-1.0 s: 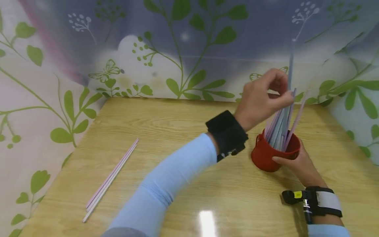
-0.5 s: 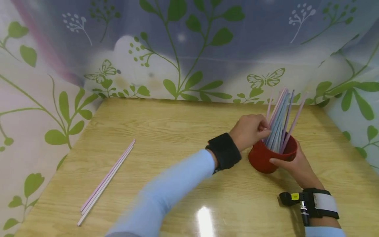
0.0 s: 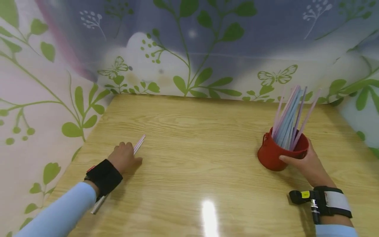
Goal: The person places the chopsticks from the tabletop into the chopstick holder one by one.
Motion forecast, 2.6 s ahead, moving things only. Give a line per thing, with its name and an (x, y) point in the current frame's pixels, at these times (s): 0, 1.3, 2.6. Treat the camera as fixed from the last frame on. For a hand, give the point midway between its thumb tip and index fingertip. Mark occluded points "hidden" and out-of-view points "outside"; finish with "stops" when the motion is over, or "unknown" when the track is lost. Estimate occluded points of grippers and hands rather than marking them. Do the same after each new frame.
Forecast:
white chopstick: (117, 176) (117, 176) (131, 166)

